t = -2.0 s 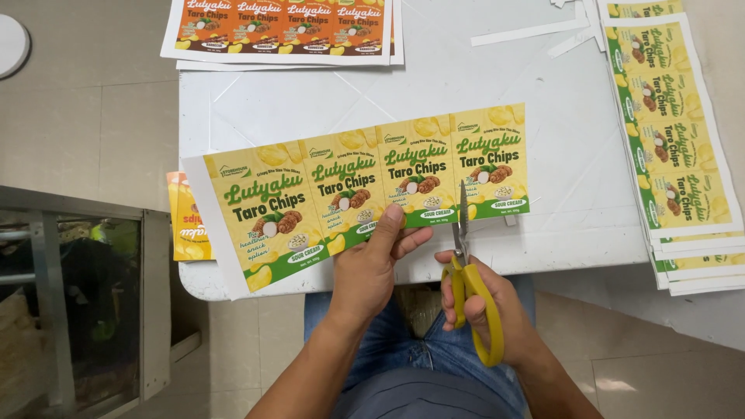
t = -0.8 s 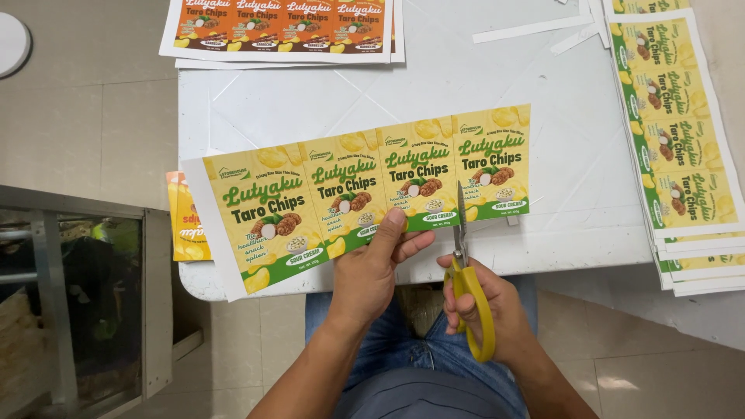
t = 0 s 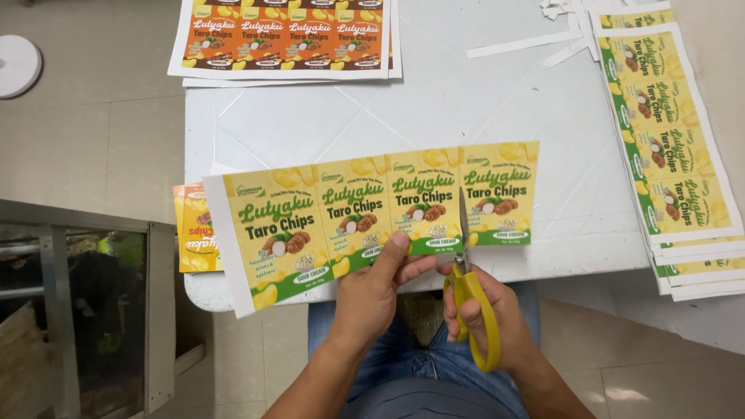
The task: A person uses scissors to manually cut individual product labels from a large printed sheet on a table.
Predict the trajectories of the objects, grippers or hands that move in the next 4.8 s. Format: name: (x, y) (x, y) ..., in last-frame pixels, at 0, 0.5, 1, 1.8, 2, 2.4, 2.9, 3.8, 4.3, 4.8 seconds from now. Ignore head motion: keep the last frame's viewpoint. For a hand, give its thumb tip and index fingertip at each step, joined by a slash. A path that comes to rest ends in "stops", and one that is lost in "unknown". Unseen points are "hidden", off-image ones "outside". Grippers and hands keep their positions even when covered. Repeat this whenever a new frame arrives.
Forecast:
yellow-handled scissors: (467, 275) (468, 273) (466, 271) (468, 275) (468, 273) (466, 255) (483, 242) (460, 296) (457, 281) (456, 282)
yellow-green label strip: (378, 219) (379, 224) (378, 221) (378, 233) (377, 234) (367, 234) (331, 233) (386, 182) (397, 191) (395, 192)
yellow-green taro chips label: hidden hidden hidden hidden hidden (483, 196) (505, 43) stops
left hand: (406, 233)/(427, 253) (407, 238)/(429, 258) (407, 238)/(431, 257) (407, 248)/(428, 259) (405, 248)/(427, 254) (403, 245)/(425, 258) (396, 248)/(408, 264) (389, 214)/(419, 233) (400, 225)/(427, 242) (399, 225)/(426, 242)
right hand: (465, 303)/(434, 270) (464, 303)/(435, 267) (457, 304)/(436, 263) (460, 292)/(441, 279) (462, 290)/(444, 285) (452, 269)/(437, 270) (447, 268)/(454, 237) (467, 324)/(428, 286) (463, 312)/(425, 274) (462, 313)/(424, 275)

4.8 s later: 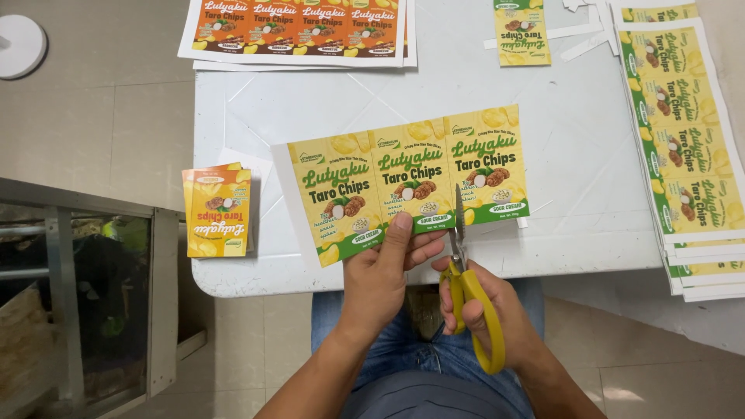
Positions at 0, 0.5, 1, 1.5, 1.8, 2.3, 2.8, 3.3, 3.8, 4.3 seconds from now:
yellow-handled scissors: (463, 275) (463, 275) (461, 274) (462, 275) (470, 272) (470, 270) (475, 268) (475, 269) (476, 261) (471, 251)
yellow-green label strip: (405, 182) (405, 181) (406, 180) (410, 186) (423, 203) (423, 204) (428, 211) (429, 215) (420, 220) (396, 214)
left hand: (408, 216)/(434, 234) (408, 216)/(434, 234) (408, 216)/(435, 238) (413, 221)/(438, 243) (422, 235)/(447, 255) (422, 234)/(445, 249) (424, 241)/(445, 263) (426, 245)/(445, 267) (426, 249)/(443, 264) (422, 240)/(443, 259)
right hand: (470, 305)/(430, 267) (463, 303)/(430, 270) (461, 304)/(432, 270) (466, 303)/(433, 270) (476, 301)/(439, 281) (470, 299)/(446, 291) (474, 296)/(443, 278) (472, 294)/(444, 279) (477, 284)/(450, 279) (466, 269)/(442, 266)

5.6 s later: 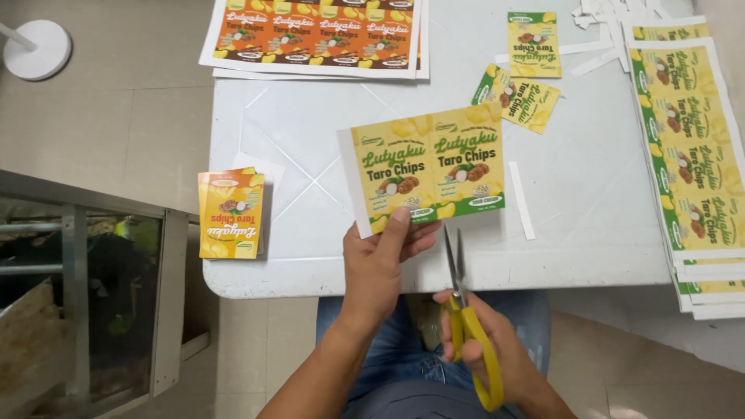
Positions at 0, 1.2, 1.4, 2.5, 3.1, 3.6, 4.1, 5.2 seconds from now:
yellow-handled scissors: (462, 311) (460, 285) (461, 285) (460, 282) (461, 281) (468, 280) (470, 278) (474, 273)
yellow-green label strip: (426, 169) (442, 185) (445, 187) (443, 185) (444, 185) (456, 200) (458, 202) (454, 213)
left hand: (407, 212)/(414, 201) (421, 228)/(429, 225) (423, 229)/(431, 226) (422, 227)/(430, 223) (423, 227)/(432, 223) (429, 238)/(436, 240) (433, 242)/(440, 237) (437, 251)/(443, 239)
right hand: (476, 342)/(434, 299) (467, 315)/(430, 282) (468, 312)/(430, 281) (459, 309)/(431, 282) (452, 308)/(433, 280) (471, 308)/(436, 283) (469, 305)/(438, 279) (470, 302)/(439, 277)

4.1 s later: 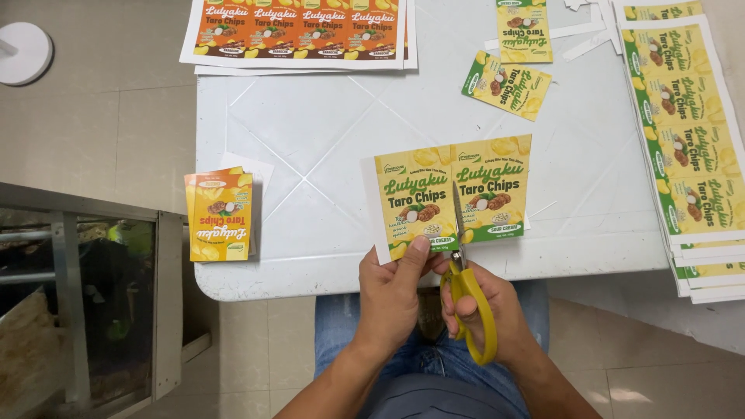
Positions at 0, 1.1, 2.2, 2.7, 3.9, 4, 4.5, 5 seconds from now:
yellow-handled scissors: (463, 272) (468, 267) (471, 262) (478, 256) (479, 295) stops
yellow-green label strip: (448, 196) (445, 206) (425, 219) (419, 209) (415, 187) (424, 192) (428, 199) (427, 199)
yellow-green taro chips label: hidden hidden (490, 203) (533, 86) stops
left hand: (424, 238)/(432, 232) (428, 247)/(435, 234) (433, 253)/(440, 249) (420, 244)/(416, 224) (416, 212)/(425, 196) (422, 218)/(432, 197) (426, 227)/(434, 204) (423, 226)/(432, 204)
right hand: (462, 301)/(431, 274) (464, 298)/(433, 272) (471, 285)/(453, 295) (472, 277)/(458, 269) (496, 328)/(446, 287) (493, 331)/(443, 290) stops

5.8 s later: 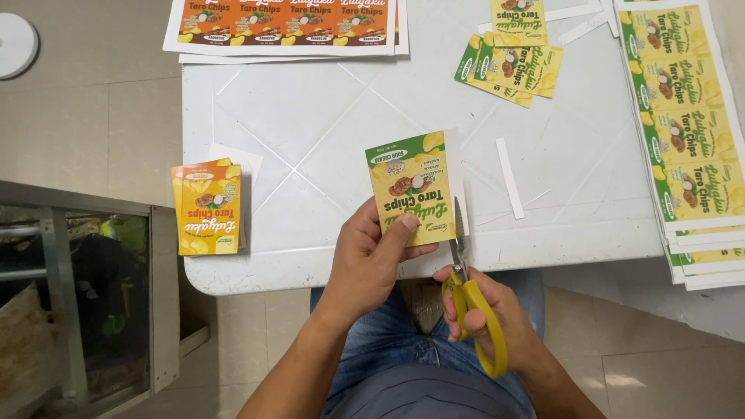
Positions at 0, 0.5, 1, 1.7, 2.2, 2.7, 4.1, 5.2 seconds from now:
yellow-handled scissors: (464, 284) (464, 284) (463, 283) (467, 280) (468, 280) (473, 277) (476, 260) (595, 328)
yellow-green label strip: (416, 190) (415, 190) (415, 190) (421, 205) (423, 209) (429, 217) (424, 231) (593, 41)
thin white paper strip: hidden hidden hidden (463, 193) (466, 199) (470, 208) (485, 138) (485, 138)
left hand: (414, 216)/(422, 193) (414, 217)/(422, 194) (414, 216)/(424, 194) (422, 229)/(435, 216) (424, 233)/(438, 224) (427, 241)/(439, 232) (426, 251)/(437, 244) (683, 171)/(638, 155)
right hand: (475, 319)/(432, 279) (469, 317)/(434, 279) (452, 313)/(436, 280) (467, 312)/(438, 276) (465, 308)/(439, 280) (471, 303)/(446, 292) (470, 285)/(452, 276) (607, 354)/(551, 317)

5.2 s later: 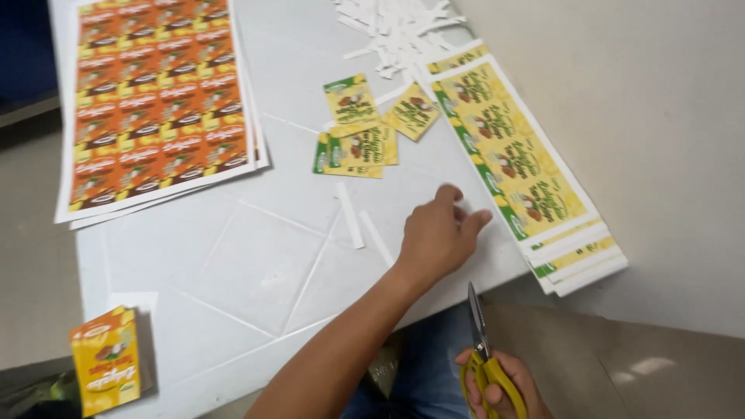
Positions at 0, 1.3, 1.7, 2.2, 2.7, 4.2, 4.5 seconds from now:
yellow-handled scissors: (485, 363) (499, 367) (443, 355) (375, 370) (360, 363) (357, 355) (360, 357)
yellow-green label strip with white border: (505, 145) (487, 143) (313, 189) (256, 275) (197, 319) (201, 329) (199, 334)
left hand: (483, 211)/(458, 202) (459, 204)/(462, 204) (319, 277)/(309, 255) (231, 301)/(228, 269) (265, 331)/(276, 331) (268, 333)/(277, 336) (269, 337)/(278, 334)
right hand: (490, 390)/(456, 361) (500, 409)/(471, 365) (447, 393)/(422, 349) (375, 410)/(358, 358) (357, 408)/(343, 356) (350, 394)/(340, 356) (350, 398)/(344, 361)

